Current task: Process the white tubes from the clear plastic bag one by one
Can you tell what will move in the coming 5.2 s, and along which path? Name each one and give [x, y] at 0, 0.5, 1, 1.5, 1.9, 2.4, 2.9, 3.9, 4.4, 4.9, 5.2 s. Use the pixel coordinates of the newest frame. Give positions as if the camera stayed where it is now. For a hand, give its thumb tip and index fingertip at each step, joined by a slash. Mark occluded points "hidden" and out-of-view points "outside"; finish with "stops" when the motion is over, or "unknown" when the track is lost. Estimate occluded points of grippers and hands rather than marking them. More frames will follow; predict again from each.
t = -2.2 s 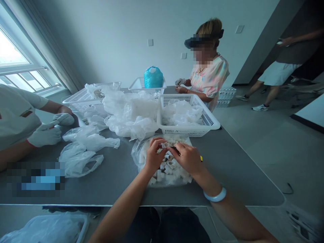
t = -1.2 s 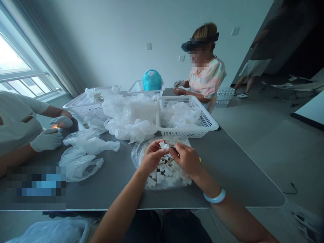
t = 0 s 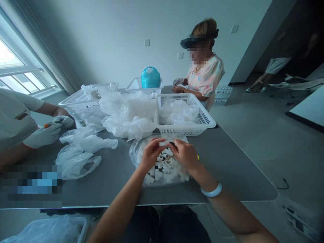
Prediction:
yellow-handled utility knife: [188, 153] [190, 153] [190, 153] [191, 150] [199, 150] [197, 156] stops
left hand: [166, 147]/[166, 141] [164, 148]/[167, 143] [164, 148]/[167, 143] [165, 147]/[163, 141] [160, 144]/[159, 136] [160, 145]/[161, 141] [160, 145]/[161, 142] [161, 145]/[160, 143] [161, 145]/[160, 143] [161, 145]/[161, 141] [159, 143]/[161, 140]
right hand: [168, 145]/[174, 149] [166, 147]/[172, 150] [165, 147]/[170, 150] [167, 142]/[171, 147] [179, 141]/[181, 145] [175, 142]/[172, 143] [163, 147]/[160, 141] [163, 147]/[161, 143] [163, 147]/[160, 143] [163, 147]/[160, 142] [168, 144]/[166, 140]

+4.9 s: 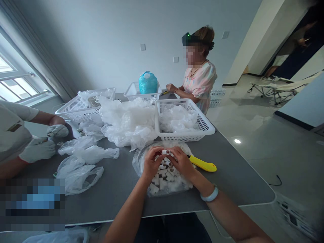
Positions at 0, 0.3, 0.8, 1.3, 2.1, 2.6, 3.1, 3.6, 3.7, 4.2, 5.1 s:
small white plastic tube fitting: [167, 153] [168, 149] [165, 151] [167, 149] [146, 124] [177, 142] [190, 150] hidden hidden hidden hidden
thin translucent white plastic bag: hidden hidden hidden hidden [136, 130] [165, 154] [174, 163] [168, 167] [168, 165] [179, 112] [182, 122]
left hand: [165, 155]/[165, 150] [163, 152]/[165, 149] [165, 153]/[162, 150] [158, 150]/[161, 156] [132, 117]/[133, 118] [159, 149]/[158, 144] [155, 162]/[158, 163] [153, 171]/[161, 152] [152, 170]/[162, 154] [171, 102]/[179, 98] [173, 160]/[175, 157]
right hand: [167, 156]/[164, 151] [172, 153]/[169, 149] [168, 158]/[164, 151] [168, 152]/[164, 148] [146, 129]/[144, 126] [175, 140]/[174, 139] [192, 148]/[190, 147] [171, 167]/[166, 154] [174, 171]/[169, 149] [187, 100]/[184, 103] [176, 148]/[171, 151]

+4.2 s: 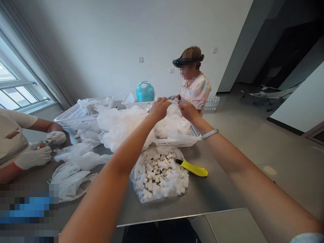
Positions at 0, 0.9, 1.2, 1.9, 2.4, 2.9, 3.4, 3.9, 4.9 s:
thin translucent white plastic bag: [171, 120] [173, 129] stops
left hand: [164, 111]/[171, 108] [167, 166]/[168, 163] [163, 165]/[165, 159] [164, 167]/[163, 158] [165, 169]/[166, 159] [164, 168]/[165, 159] [164, 167]/[163, 161] [163, 166]/[163, 162] [160, 163]/[161, 155]
right hand: [179, 109]/[177, 112] [169, 154]/[165, 156] [169, 155]/[164, 155] [164, 165]/[164, 166] [164, 167]/[164, 169] [164, 167]/[164, 169] [165, 165]/[162, 163] stops

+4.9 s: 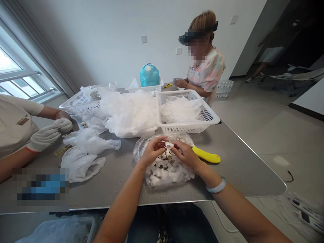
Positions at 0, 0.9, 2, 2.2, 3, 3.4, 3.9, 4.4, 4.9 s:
small white plastic tube fitting: [169, 145] [167, 145] [167, 145] [167, 145] [167, 146] [168, 144] [167, 146] [167, 143] [161, 141]
left hand: [167, 147]/[167, 139] [168, 148]/[167, 144] [170, 151]/[167, 145] [170, 150]/[166, 146] [169, 149]/[170, 144] [169, 146]/[171, 141] [168, 148]/[169, 144] [166, 146]/[169, 144] [164, 142]/[161, 136]
right hand: [170, 148]/[168, 146] [170, 148]/[166, 145] [169, 148]/[168, 146] [173, 144]/[171, 144] [169, 149]/[165, 149] [171, 144]/[171, 146] [173, 147]/[166, 147] [175, 142]/[173, 144] [189, 153]/[185, 149]

